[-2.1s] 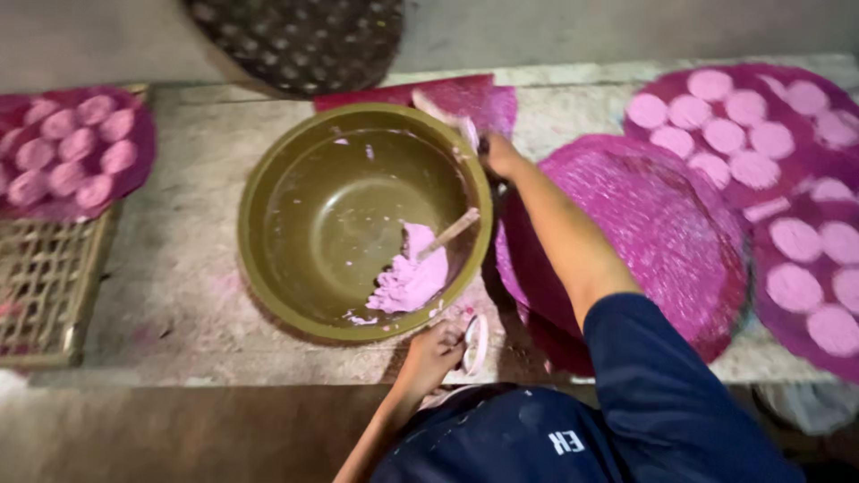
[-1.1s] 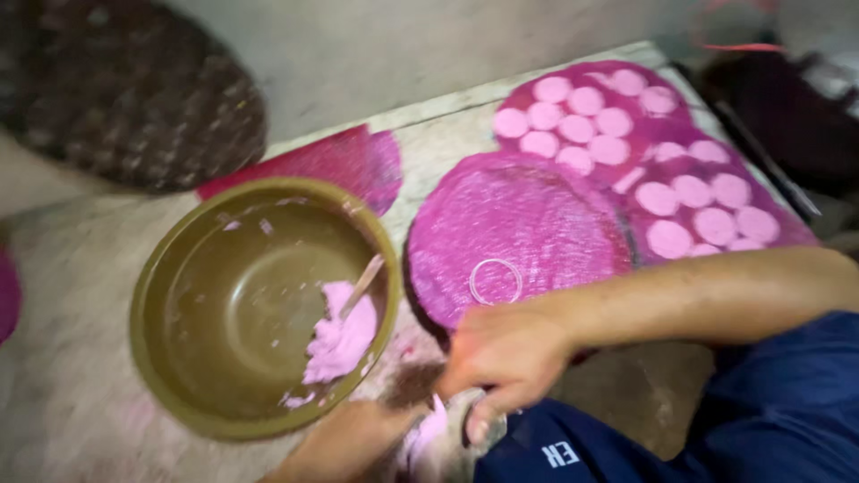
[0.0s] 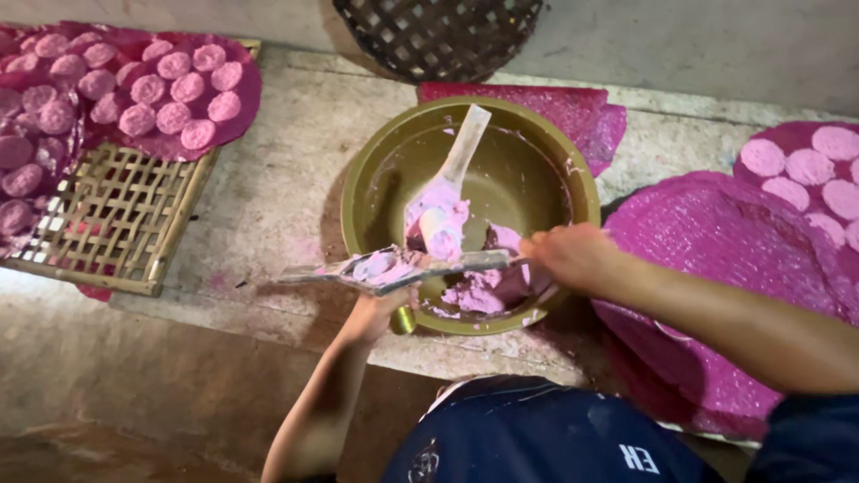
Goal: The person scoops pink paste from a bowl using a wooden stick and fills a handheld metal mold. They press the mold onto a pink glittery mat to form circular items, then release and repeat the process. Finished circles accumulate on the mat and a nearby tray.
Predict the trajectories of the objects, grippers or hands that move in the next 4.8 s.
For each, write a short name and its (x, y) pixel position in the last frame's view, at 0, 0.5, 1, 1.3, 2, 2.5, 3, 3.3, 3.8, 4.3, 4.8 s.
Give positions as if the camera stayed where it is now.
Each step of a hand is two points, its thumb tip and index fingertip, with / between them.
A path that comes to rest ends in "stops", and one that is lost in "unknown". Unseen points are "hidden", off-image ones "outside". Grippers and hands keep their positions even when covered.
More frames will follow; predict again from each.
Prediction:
handheld press mold with brass nozzle: (413, 248) (417, 245) (428, 194) (452, 209) (447, 241) (448, 245) (427, 224) (414, 193) (421, 179) (429, 205) (420, 236)
wooden stick: (517, 258) (534, 190) (510, 215) (537, 238) (586, 234) (587, 243) (503, 243) (482, 226) (482, 240) (513, 236) (500, 250)
left hand: (414, 289)/(419, 274) (414, 298)/(420, 277) (446, 231)/(449, 224) (452, 214)/(428, 180) (463, 255)/(471, 249) (462, 255)/(466, 222) (447, 232)/(446, 199) (385, 184)/(371, 172) (434, 191)/(401, 166) (436, 207)/(398, 159) (442, 254)/(434, 239)
right hand: (538, 252)/(539, 248) (603, 207)/(560, 178) (541, 233)/(526, 210) (568, 240)/(566, 244) (521, 259)/(503, 247) (519, 267)/(497, 250) (522, 252)/(508, 233) (487, 243)/(463, 204) (505, 256)/(491, 234) (539, 240)/(525, 239) (538, 258)/(524, 248)

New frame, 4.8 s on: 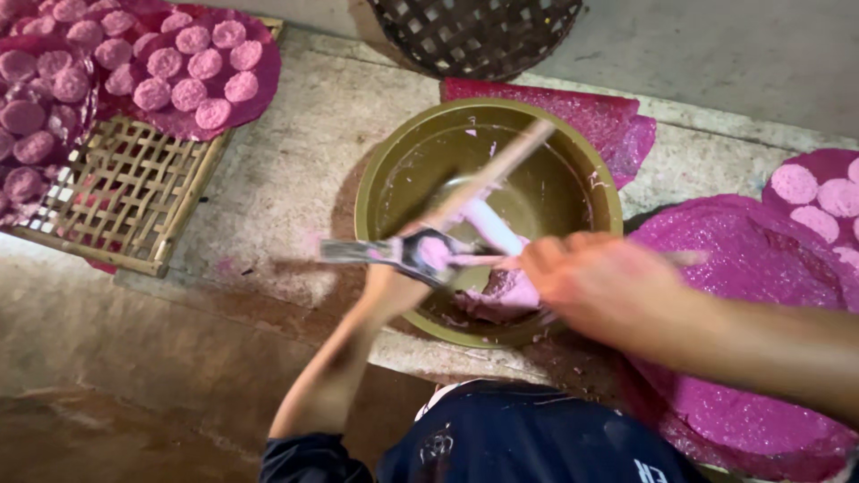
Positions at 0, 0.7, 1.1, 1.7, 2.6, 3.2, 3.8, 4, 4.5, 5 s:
handheld press mold with brass nozzle: (436, 241) (359, 199) (628, 322) (781, 426) (818, 356) outside outside outside (817, 362) (789, 308)
wooden stick: (517, 262) (543, 266) (546, 263) stops
thin white ring: (719, 345) (719, 345) (719, 345) (719, 345) (680, 317) (665, 340) (697, 335) stops
olive green plastic bowl: (489, 221) (489, 221) (489, 221) (489, 221) (489, 221) (489, 221) (491, 198) (484, 189) (477, 195) (477, 195)
left hand: (458, 263)/(451, 246) (392, 215)/(384, 201) (567, 380)/(591, 354) (775, 456)/(758, 404) (681, 287)/(674, 284) (676, 305)/(671, 273) (573, 270)/(559, 263) (585, 265)/(564, 251) (742, 257)/(791, 225) (677, 225)/(697, 219)
right hand: (563, 279)/(548, 266) (574, 282)/(563, 258) (765, 287)/(689, 211) outside outside/(827, 397) outside outside outside outside/(835, 441) (854, 336)/(802, 364)

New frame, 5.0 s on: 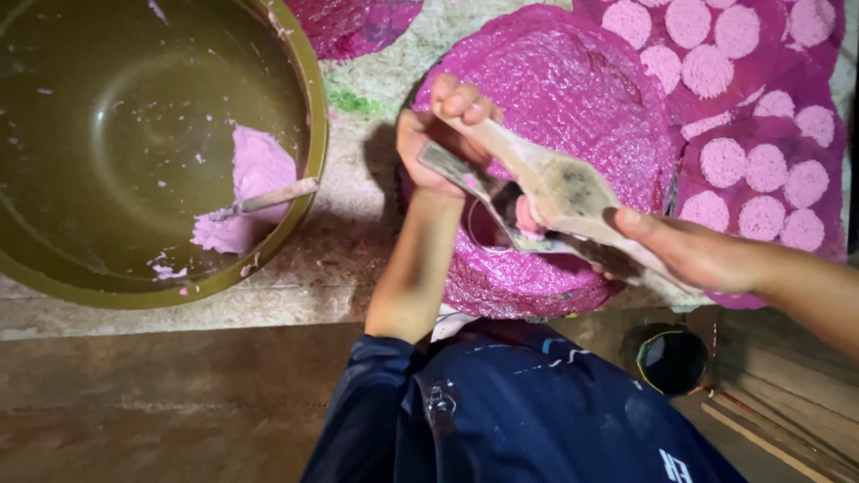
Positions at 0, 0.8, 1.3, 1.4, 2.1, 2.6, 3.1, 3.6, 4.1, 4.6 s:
handheld press mold with brass nozzle: (557, 199) (533, 187) (543, 188) (533, 187) (656, 210) (659, 196) (524, 162) (498, 160) (476, 149) (486, 139)
thin white ring: (494, 224) (494, 224) (494, 224) (494, 224) (497, 231) (462, 182) (460, 191) stops
left hand: (414, 118)/(437, 103) (417, 74)/(430, 84) (424, 87)/(441, 95) (420, 88)/(439, 91) (495, 262)/(497, 168) (476, 215)/(448, 119) (359, 68)/(412, 79) (359, 93)/(388, 108) (332, 57)/(368, 86) (352, 44)/(382, 70)
right hand: (620, 213)/(586, 236) (579, 216)/(580, 248) (594, 211)/(584, 249) (591, 211)/(579, 249) (725, 273)/(644, 232) (737, 266)/(635, 222) (582, 173)/(571, 228) (547, 170)/(560, 210) (526, 166)/(525, 190) (541, 146)/(548, 185)

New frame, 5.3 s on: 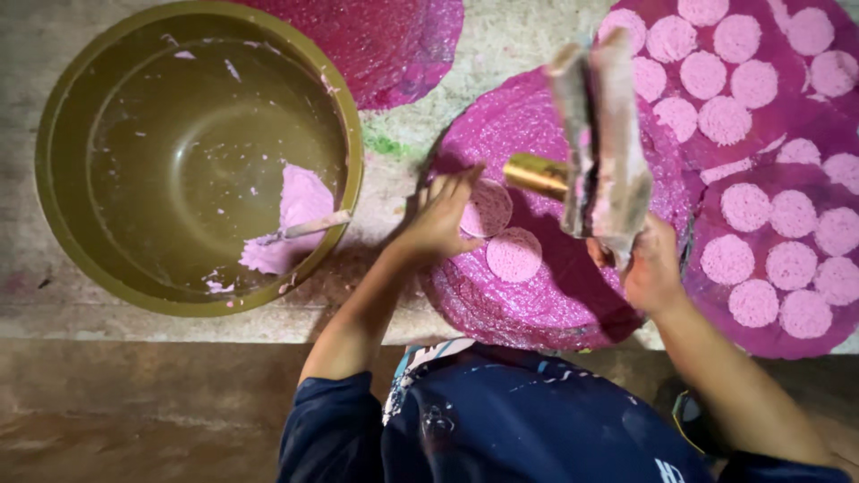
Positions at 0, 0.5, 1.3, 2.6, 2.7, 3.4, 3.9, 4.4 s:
handheld press mold with brass nozzle: (597, 181) (678, 203) (689, 210) outside outside (214, 339) (102, 276) (145, 289)
wooden stick: (309, 228) (309, 228) (309, 228) (309, 228) (309, 228) (273, 220) (248, 215) hidden
thin white ring: (483, 208) (490, 204) (488, 199) (539, 137) stops
left hand: (480, 247)/(476, 160) (486, 241)/(484, 161) (505, 225)/(520, 189) outside/(574, 482) outside/(523, 462) (275, 339)/(287, 327) (145, 287)/(129, 278) (178, 282)/(163, 273)
right hand: (658, 241)/(599, 229) (712, 267)/(647, 246) (720, 279)/(653, 261) outside outside (298, 382)/(204, 425) (247, 241)/(240, 228) (293, 271)/(294, 264)

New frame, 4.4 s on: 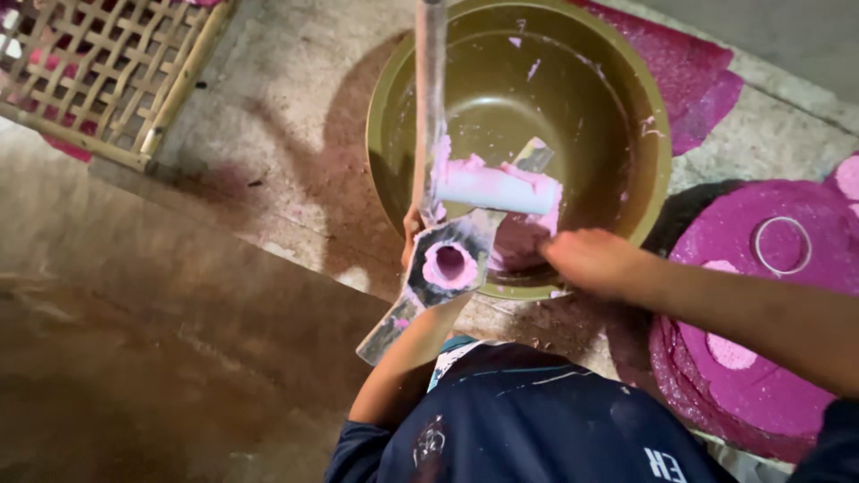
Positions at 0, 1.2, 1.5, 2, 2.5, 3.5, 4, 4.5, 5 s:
handheld press mold with brass nozzle: (447, 235) (502, 239) (531, 240) (471, 161) (484, 153) (525, 221) (532, 222) (495, 150) (488, 117)
wooden stick: hidden (609, 242) (668, 245) (532, 230) (547, 230) (658, 257) (657, 261) (536, 224) (538, 216)
left hand: (476, 241)/(472, 229) (519, 246)/(508, 197) (548, 248)/(545, 215) (496, 177)/(471, 132) (490, 169)/(475, 126) (530, 229)/(539, 172) (532, 227)/(554, 176) (505, 163)/(475, 106) (516, 147)/(478, 83)
right hand: (560, 271)/(556, 265) (654, 260)/(627, 237) (593, 274)/(592, 259) (559, 265)/(549, 232) (577, 255)/(567, 229) (583, 258)/(583, 245) (582, 268)/(585, 254) (558, 254)/(546, 220) (565, 235)/(556, 207)

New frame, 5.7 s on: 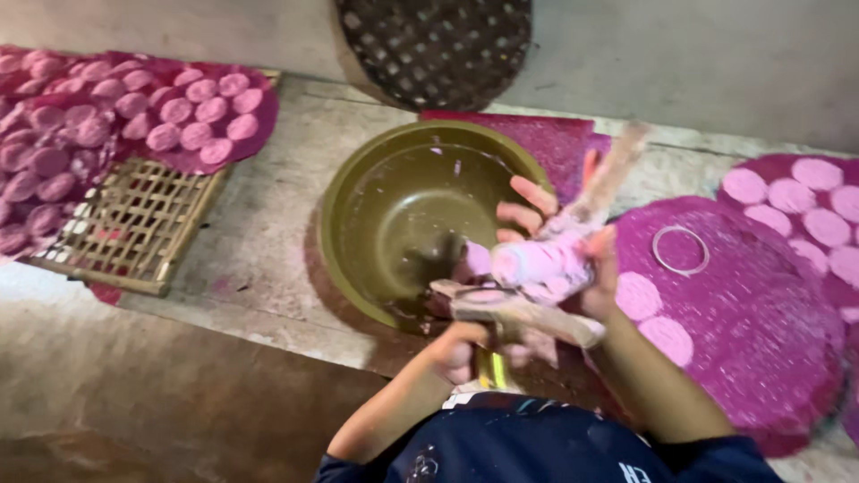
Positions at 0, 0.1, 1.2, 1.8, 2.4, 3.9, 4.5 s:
handheld press mold with brass nozzle: (526, 288) (571, 313) (811, 351) (831, 319) (828, 317) (664, 279) (667, 271)
thin white ring: (680, 250) (680, 250) (680, 250) (680, 250) (643, 283) hidden (644, 300)
round pink glittery mat: (718, 315) (718, 315) (662, 283) (702, 283) (708, 242) stops
left hand: (515, 337)/(523, 313) (541, 355)/(550, 318) (603, 216)/(587, 194) (598, 327)/(568, 283) (628, 333)/(633, 319) (583, 208)/(592, 208) (588, 192)/(601, 196)
right hand: (611, 242)/(594, 173) (653, 281)/(623, 205) (837, 461)/(781, 372) (843, 421)/(772, 347) (828, 422)/(775, 345) (721, 303)/(715, 360) (713, 298)/(696, 330)

